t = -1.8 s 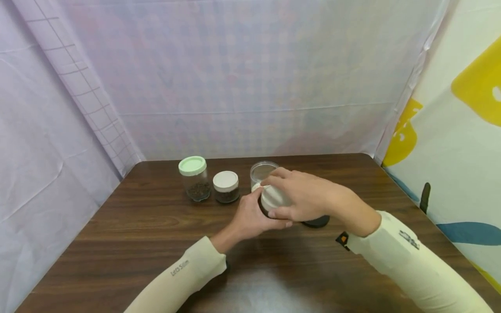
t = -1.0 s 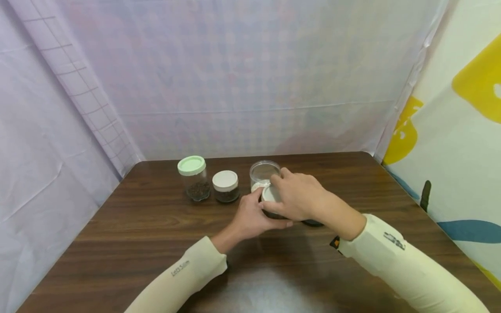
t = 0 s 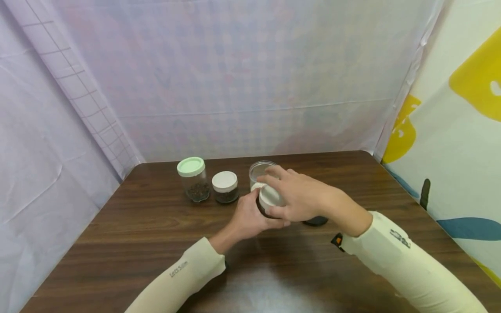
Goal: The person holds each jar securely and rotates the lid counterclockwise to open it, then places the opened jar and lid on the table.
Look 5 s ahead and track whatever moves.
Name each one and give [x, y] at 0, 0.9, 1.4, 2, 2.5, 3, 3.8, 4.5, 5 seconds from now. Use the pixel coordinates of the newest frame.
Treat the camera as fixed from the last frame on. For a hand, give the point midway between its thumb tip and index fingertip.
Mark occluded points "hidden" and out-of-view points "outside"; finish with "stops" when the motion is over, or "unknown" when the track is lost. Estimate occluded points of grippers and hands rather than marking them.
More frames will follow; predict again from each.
white screw lid: [271, 198] [273, 200] [275, 202] [275, 200] [274, 202] [273, 201] [285, 193] [299, 197] [299, 200]
left hand: [279, 205] [281, 207] [280, 206] [281, 208] [280, 205] [279, 204] [268, 203] [263, 202] [261, 201]
right hand: [259, 193] [265, 200] [268, 203] [263, 195] [263, 202] [266, 203] [275, 193] [290, 195] [290, 199]

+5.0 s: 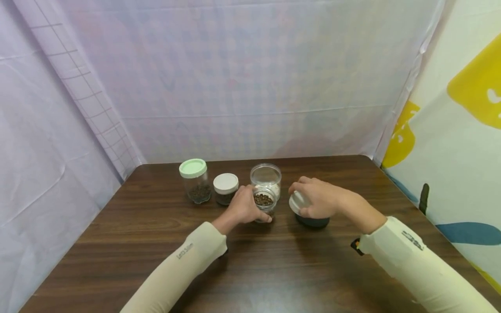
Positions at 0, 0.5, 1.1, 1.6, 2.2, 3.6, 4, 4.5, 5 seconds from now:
white screw lid: [300, 203] [299, 207] [300, 209] [307, 221] [304, 235] stops
left hand: [262, 204] [262, 205] [262, 207] [259, 205] [252, 194] [224, 192] [219, 193] [222, 189] [224, 189]
right hand: [291, 202] [291, 205] [292, 207] [299, 219] [295, 235] [295, 240] [292, 235] [290, 234] [288, 237]

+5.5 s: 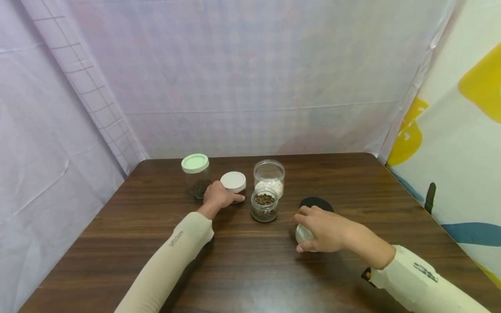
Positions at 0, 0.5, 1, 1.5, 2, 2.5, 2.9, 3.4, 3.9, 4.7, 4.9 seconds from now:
small glass jar with dark contents: [236, 193] [235, 193] [230, 182] [242, 181] [260, 190] [267, 199] [267, 203] [267, 205] [268, 208] stops
white screw lid: [233, 181] [233, 181] [229, 169] [242, 167] [261, 174] [272, 183] [274, 189] [274, 190] [274, 192] [276, 199] [277, 195]
left hand: [231, 191] [232, 191] [229, 178] [242, 175] [261, 182] [275, 194] [278, 198] [279, 199] [281, 205] [284, 209] [285, 206]
right hand: [291, 234] [292, 234] [292, 232] [287, 209] [281, 168] [268, 178] [263, 187] [267, 188] [266, 192] [264, 198] [264, 189]

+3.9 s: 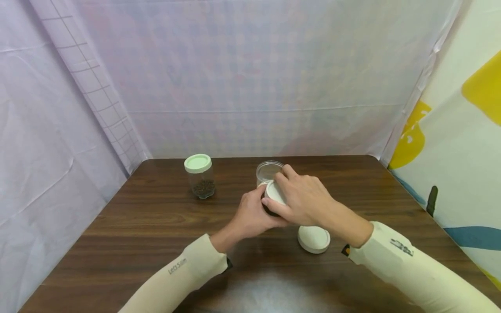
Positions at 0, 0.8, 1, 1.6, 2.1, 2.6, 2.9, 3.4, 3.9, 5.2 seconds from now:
right hand: [269, 193] [267, 199] [267, 190] [271, 185] [268, 191] [267, 195] [267, 196] [264, 183] [266, 189] [270, 198]

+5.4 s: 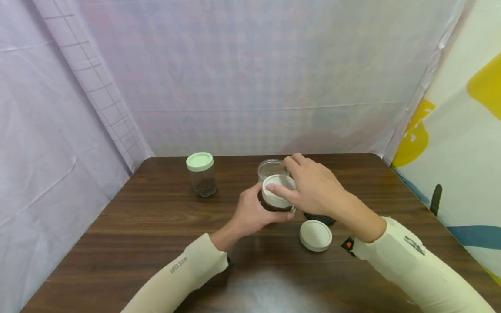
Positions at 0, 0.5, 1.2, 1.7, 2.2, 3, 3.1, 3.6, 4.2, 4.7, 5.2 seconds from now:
small glass jar with dark contents: [274, 203] [272, 206] [271, 205] [271, 205] [272, 205] [270, 201] [270, 200] [264, 191] [258, 186] [255, 185] [249, 175]
white screw lid: [279, 189] [276, 190] [276, 193] [276, 192] [278, 194] [281, 191] [283, 189] [298, 167] [310, 179] [311, 185] [311, 186]
left hand: [285, 198] [284, 199] [283, 200] [284, 200] [281, 203] [280, 198] [279, 197] [269, 189] [264, 184] [259, 183] [251, 173]
right hand: [271, 180] [269, 187] [268, 189] [265, 190] [271, 194] [273, 191] [274, 189] [288, 165] [305, 175] [305, 184] [305, 184]

